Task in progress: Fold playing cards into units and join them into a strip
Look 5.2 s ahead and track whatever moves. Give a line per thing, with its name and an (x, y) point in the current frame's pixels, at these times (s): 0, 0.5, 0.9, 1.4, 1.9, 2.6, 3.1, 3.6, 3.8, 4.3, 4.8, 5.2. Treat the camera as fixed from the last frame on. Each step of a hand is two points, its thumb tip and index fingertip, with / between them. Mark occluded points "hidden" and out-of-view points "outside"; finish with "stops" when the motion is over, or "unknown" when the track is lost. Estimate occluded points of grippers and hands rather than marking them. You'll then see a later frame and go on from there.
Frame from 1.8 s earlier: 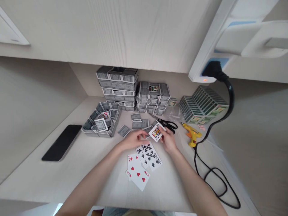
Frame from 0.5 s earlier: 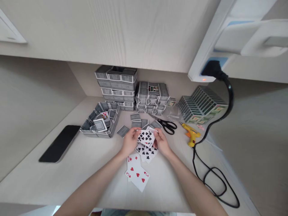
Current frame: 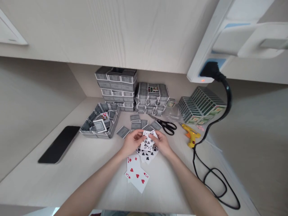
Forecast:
left hand: (146, 137)/(145, 135) (146, 137)/(142, 131) (143, 134)/(143, 137) (143, 132)/(139, 138) (143, 131)/(139, 138) (143, 132)/(139, 137) (143, 132)/(140, 137) (143, 132)/(140, 137) (143, 132)/(140, 138) (141, 133)/(140, 138) (145, 136)/(144, 139) (145, 134)/(145, 137)

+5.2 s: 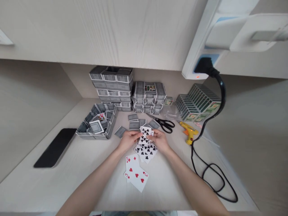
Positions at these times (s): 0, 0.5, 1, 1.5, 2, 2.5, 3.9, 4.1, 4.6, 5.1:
face playing card: (144, 135) (145, 135) (146, 133) (147, 132) (149, 134) (146, 139) (144, 146) (144, 142) (144, 137) (143, 134)
eight of clubs playing card: (145, 136) (145, 136) (146, 136) (148, 134) (150, 139) (146, 139) (145, 145) (145, 140) (145, 136) (145, 133)
left hand: (143, 134)/(143, 136) (143, 134)/(140, 140) (144, 132)/(141, 141) (147, 138)/(143, 144) (147, 137)/(141, 146) (143, 135)/(143, 133) (144, 137)/(144, 140) (144, 134)/(143, 135) (144, 134)/(141, 136) (142, 132)/(142, 133)

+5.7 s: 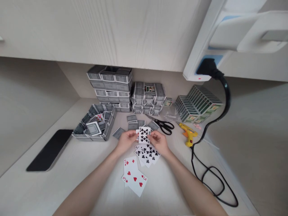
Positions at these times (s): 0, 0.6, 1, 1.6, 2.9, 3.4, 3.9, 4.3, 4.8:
face playing card: (143, 134) (143, 135) (143, 137) (142, 141) (145, 137) (145, 139) stops
eight of clubs playing card: (144, 135) (144, 135) (143, 138) (142, 141) (146, 136) (145, 139) stops
black clubs playing card: (143, 151) (143, 151) (143, 151) hidden (160, 148) (162, 145) stops
left hand: (141, 134)/(142, 134) (140, 135)/(142, 134) (138, 137)/(140, 136) (138, 136)/(138, 134) (140, 139)/(143, 134) (143, 137)/(142, 139) (141, 134)/(138, 142) (140, 134)/(139, 140) (139, 133)/(140, 136)
right hand: (148, 136)/(150, 138) (148, 137)/(150, 140) (147, 141)/(148, 146) (145, 141)/(145, 146) (147, 136)/(148, 142) (147, 137)/(150, 142) (145, 137)/(146, 143) (145, 137)/(148, 144) (147, 134)/(146, 135)

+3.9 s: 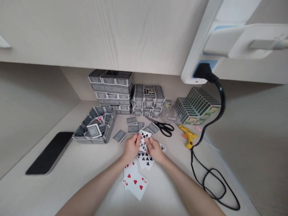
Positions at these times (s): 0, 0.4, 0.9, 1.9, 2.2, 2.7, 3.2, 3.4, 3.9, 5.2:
face playing card: (144, 142) (143, 141) (143, 141) (147, 144) (147, 145) (147, 146) (147, 146) (145, 148) (144, 149) (144, 143)
eight of clubs playing card: (144, 142) (143, 141) (143, 140) (143, 143) (143, 145) (143, 148) (142, 145) (141, 147) (140, 149) (143, 139)
left hand: (141, 136)/(138, 144) (140, 136)/(139, 142) (139, 135)/(140, 138) (139, 136)/(141, 136) (139, 137)/(141, 138) (139, 139)/(141, 141) (139, 136)/(140, 140) (142, 137)/(140, 144) (142, 136)/(140, 143) (141, 135)/(140, 136)
right hand: (145, 139)/(146, 145) (145, 139)/(148, 146) (148, 136)/(146, 137) (147, 137)/(147, 137) (147, 139)/(148, 139) (148, 134)/(145, 143) (147, 137)/(146, 145) (145, 140)/(145, 147) (146, 141)/(145, 150) (149, 137)/(146, 142)

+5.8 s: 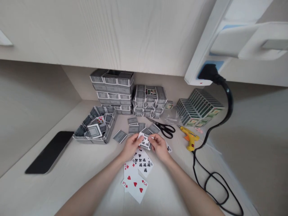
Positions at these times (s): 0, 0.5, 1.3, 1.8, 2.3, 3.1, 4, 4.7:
eight of clubs playing card: (144, 140) (146, 139) (142, 142) (141, 145) (143, 148) (142, 144) (145, 146) (145, 145)
left hand: (143, 138)/(143, 140) (144, 138)/(145, 138) (141, 137)/(143, 137) (139, 138)/(141, 139) (141, 141)/(143, 143) (146, 145)/(147, 141) (145, 138)/(145, 141) (145, 138)/(144, 144)
right hand: (149, 138)/(149, 139) (150, 137)/(148, 136) (146, 140)/(147, 139) (148, 139)/(145, 139) (146, 139)/(141, 146) (146, 139)/(146, 148) stops

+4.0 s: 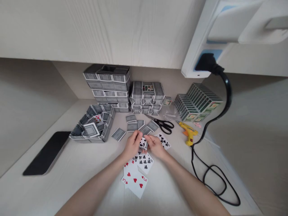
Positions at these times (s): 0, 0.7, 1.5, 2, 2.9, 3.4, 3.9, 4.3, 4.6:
face playing card: (143, 146) (144, 147) (144, 147) (143, 147) (143, 138) (143, 142) (146, 131) stops
eight of clubs playing card: (143, 143) (144, 142) (143, 143) (142, 143) (143, 138) (143, 142) (146, 128) stops
left hand: (143, 135)/(143, 138) (143, 136)/(143, 142) (142, 136)/(140, 143) (141, 135)/(140, 142) (139, 138)/(143, 136) (140, 138)/(141, 141) (140, 142)/(149, 137) (141, 147)/(149, 142) (142, 147)/(148, 144)
right hand: (145, 136)/(144, 144) (146, 136)/(144, 144) (145, 137)/(148, 144) (145, 137)/(149, 145) (146, 139)/(143, 137) (145, 140)/(143, 140) (151, 138)/(147, 131) (151, 144)/(147, 136) (151, 146)/(147, 138)

